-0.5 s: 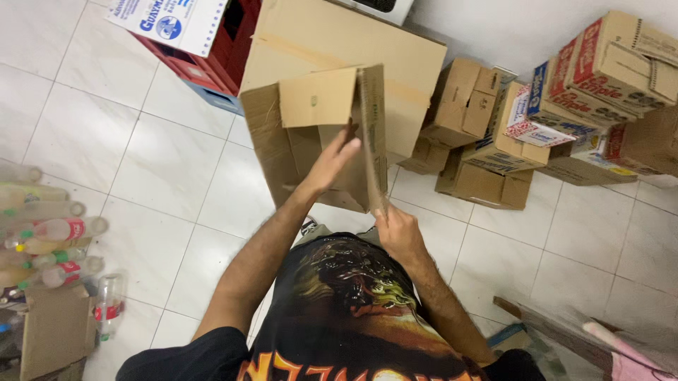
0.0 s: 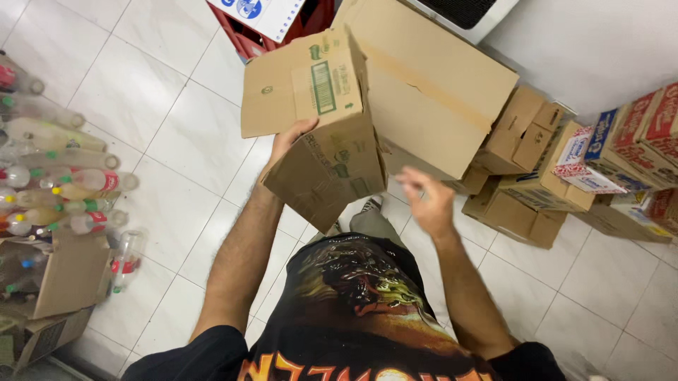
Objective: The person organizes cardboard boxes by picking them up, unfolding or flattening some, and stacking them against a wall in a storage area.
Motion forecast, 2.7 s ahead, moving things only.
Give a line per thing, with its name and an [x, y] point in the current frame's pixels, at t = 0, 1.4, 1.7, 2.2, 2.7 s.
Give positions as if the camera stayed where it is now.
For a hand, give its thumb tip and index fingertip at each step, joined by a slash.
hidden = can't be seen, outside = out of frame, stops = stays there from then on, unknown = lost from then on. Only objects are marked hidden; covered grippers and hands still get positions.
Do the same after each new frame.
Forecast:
brown cardboard box with green print: [316, 127] [285, 10] outside outside outside
left hand: [312, 116]/[316, 121] outside outside [227, 16]/[221, 10] outside
right hand: [402, 184]/[403, 168] [355, 72]/[366, 62] outside/[320, 3] [290, 16]/[304, 31] [291, 19]/[308, 17]

